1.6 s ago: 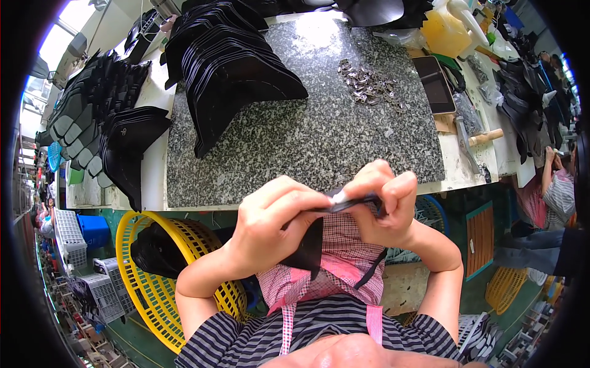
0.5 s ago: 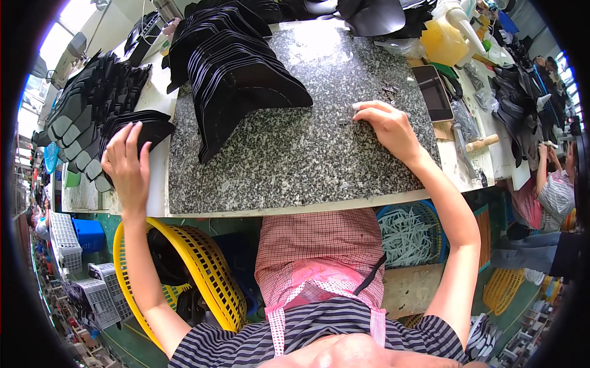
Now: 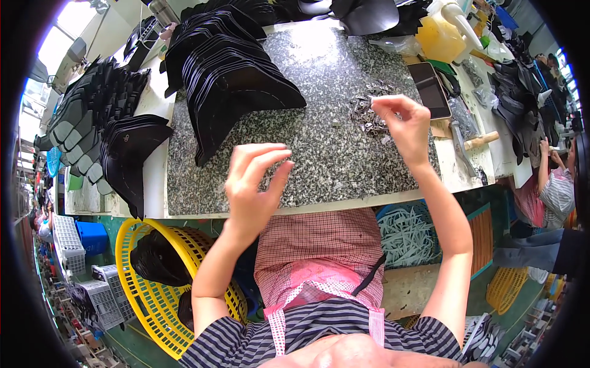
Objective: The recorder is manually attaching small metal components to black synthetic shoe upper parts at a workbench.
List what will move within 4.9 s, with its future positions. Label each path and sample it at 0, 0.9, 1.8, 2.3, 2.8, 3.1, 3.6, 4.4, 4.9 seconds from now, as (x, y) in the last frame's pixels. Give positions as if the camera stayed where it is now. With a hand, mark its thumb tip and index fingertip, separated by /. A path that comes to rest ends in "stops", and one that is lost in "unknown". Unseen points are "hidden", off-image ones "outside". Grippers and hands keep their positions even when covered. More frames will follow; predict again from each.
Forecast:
black shoe upper piece: (235, 99) (235, 99) (235, 99) (235, 99) (249, 109) (285, 137) (300, 211) (303, 211) (306, 215)
small metal component: (372, 101) (331, 210) (330, 209) (344, 175) (348, 155) (345, 175) (327, 189) (325, 191) hidden
left hand: (289, 164)/(288, 152) (326, 215)/(326, 203) (326, 208)/(329, 202) (232, 104)/(218, 74) (245, 100)/(247, 86) (281, 134)/(281, 121) (315, 194)/(323, 179) (320, 201)/(320, 185) (323, 205)/(326, 190)
right hand: (375, 109)/(373, 101) (338, 212)/(352, 197) (341, 209)/(346, 216) (350, 174)/(352, 169) (355, 154)/(352, 150) (350, 177)/(354, 173) (334, 186)/(362, 190) (333, 192)/(354, 186) (336, 193)/(361, 160)

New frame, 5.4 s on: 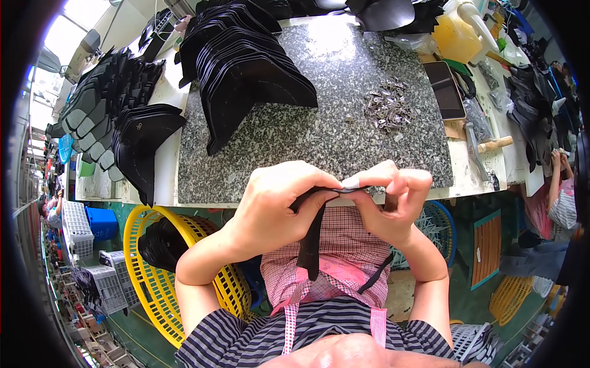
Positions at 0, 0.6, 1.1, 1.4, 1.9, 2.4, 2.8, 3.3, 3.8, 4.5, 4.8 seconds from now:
black shoe upper piece: (318, 204) (316, 211) (333, 200) (335, 180) (307, 161) (304, 170) (307, 171) (308, 172) (309, 171) (298, 166) (240, 166)
hammer with wooden handle: (482, 148) (482, 148) (482, 148) (482, 148) (484, 146) (480, 168) (382, 211) (378, 201) (369, 189) (478, 168) (484, 156)
left hand: (329, 193)/(336, 184) (318, 203)/(325, 196) (317, 207)/(327, 209) (322, 218)/(338, 209) (323, 201)/(330, 191) (330, 205)/(340, 193) (335, 206)/(343, 195) (339, 207)/(345, 198) (341, 210)/(347, 203) (304, 208)/(317, 190) (203, 173)/(210, 157)
right hand: (348, 187)/(387, 183) (344, 201)/(374, 219) (340, 199)/(378, 211) (346, 202)/(382, 196) (484, 155)/(480, 142) (476, 168)/(478, 157) (376, 214)/(372, 205) (375, 215)/(362, 189) (365, 202)/(358, 185) (472, 165)/(471, 151) (481, 162)/(476, 149)

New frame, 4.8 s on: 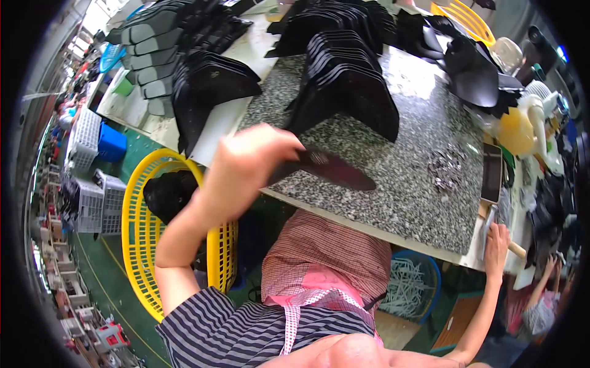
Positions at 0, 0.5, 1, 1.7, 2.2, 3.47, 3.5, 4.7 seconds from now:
black shoe upper piece: (309, 164) (225, 81) (205, 91) stops
black shoe upper piece: (341, 101) (341, 101) (341, 101) (341, 101) (341, 101) (341, 101) (341, 101) (353, 109)
small metal component: hidden hidden (408, 161) (383, 229) (368, 273) (392, 273) (393, 272) (383, 252)
left hand: (278, 157)/(295, 145) (211, 76)/(218, 51) (370, 178)/(380, 164) (378, 230)/(380, 225) (366, 268)/(365, 265) (351, 100)/(355, 71) (347, 94)/(352, 65) (357, 97)/(356, 75)
right hand: (491, 239)/(492, 227) (492, 205)/(492, 196) (415, 164)/(413, 158) (386, 233)/(389, 227) (377, 274)/(381, 279) (396, 272)/(406, 284) (396, 272)/(404, 283) (384, 256)/(392, 255)

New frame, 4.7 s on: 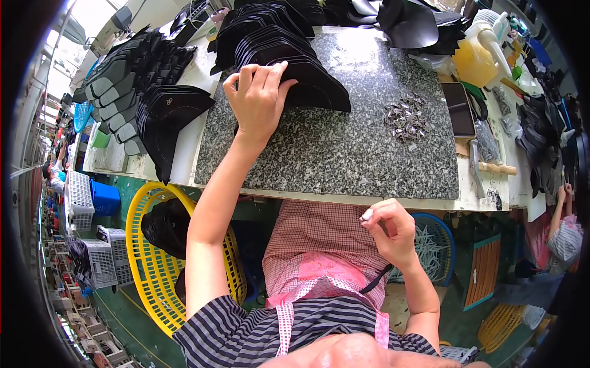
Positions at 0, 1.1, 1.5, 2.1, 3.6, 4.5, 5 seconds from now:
black shoe upper piece: (295, 94) (323, 219) (327, 214) (328, 211) (353, 204) (343, 204) (187, 142)
small metal component: (362, 220) (363, 195) (363, 191) hidden hidden hidden hidden
left hand: (294, 81)/(285, 63) (342, 204)/(354, 186) (339, 198)/(356, 185) (348, 205)/(353, 193) (346, 221)/(359, 216) (334, 232)/(347, 221) (172, 131)/(167, 124)
right hand: (365, 223)/(371, 220) (369, 193)/(393, 192) (368, 188)/(393, 183) (363, 203)/(399, 185) (367, 213)/(379, 221) (361, 214)/(386, 215) (401, 124)/(388, 109)

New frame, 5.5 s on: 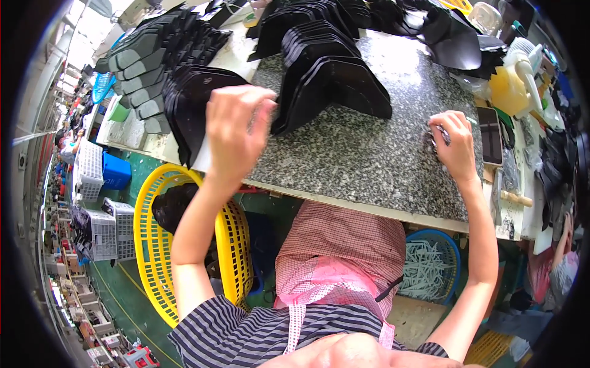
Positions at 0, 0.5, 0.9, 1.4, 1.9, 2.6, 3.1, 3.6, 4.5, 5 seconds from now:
black shoe upper piece: (330, 90) (330, 90) (330, 90) (330, 90) (330, 90) (349, 210) (353, 215) (360, 225) (400, 225) (289, 205)
small metal component: hidden (398, 197) (394, 228) (389, 229) (392, 201) (397, 194) (396, 196) hidden hidden hidden
left hand: (272, 105)/(271, 92) (394, 196)/(393, 192) (390, 222)/(391, 224) (388, 231)/(393, 225) (346, 88)/(348, 60) (381, 200)/(389, 183) (380, 209)/(391, 194) (384, 207)/(391, 198) (372, 230)/(387, 225) (285, 188)/(287, 179)
right hand: (436, 127)/(435, 123) (403, 198)/(407, 191) (402, 225)/(413, 225) (398, 230)/(407, 237) (397, 203)/(413, 205) (399, 196)/(434, 193) (396, 197)/(433, 188) (400, 202)/(431, 214) (397, 222)/(421, 212) (371, 214)/(406, 196)

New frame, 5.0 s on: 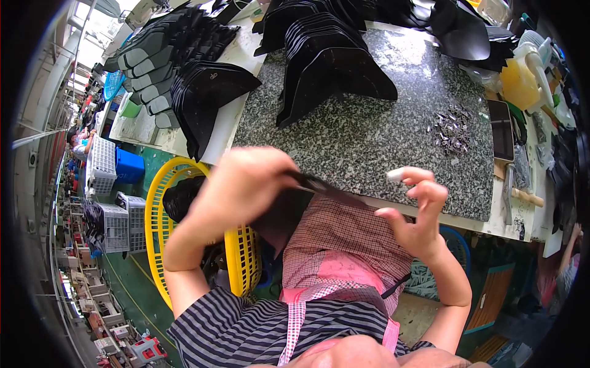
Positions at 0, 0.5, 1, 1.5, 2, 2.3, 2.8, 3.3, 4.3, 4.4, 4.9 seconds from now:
black shoe upper piece: (293, 198) (216, 98) hidden hidden hidden hidden hidden hidden hidden hidden hidden
stack of black shoe upper pieces: (204, 91) (207, 96) (156, 189) (239, 264) (204, 278) stops
small metal component: hidden hidden hidden hidden hidden hidden (414, 123) (384, 213) hidden hidden hidden
left hand: (289, 180)/(290, 171) (204, 94)/(182, 57) (154, 199)/(135, 173) (244, 269)/(228, 253) (219, 169)/(215, 161) (376, 171)/(383, 165) (380, 178)/(384, 168) (378, 216)/(383, 211) (364, 261)/(368, 255) (365, 259)/(372, 250) (377, 202)/(380, 186)
right hand: (377, 209)/(413, 191) (419, 176)/(429, 173) (426, 174)/(429, 171) (421, 172)/(425, 173) (413, 177)/(418, 176) (452, 150)/(451, 147) (423, 128)/(422, 124) (384, 222)/(391, 219) (369, 283)/(382, 284) (373, 280)/(384, 281) (390, 238)/(394, 235)

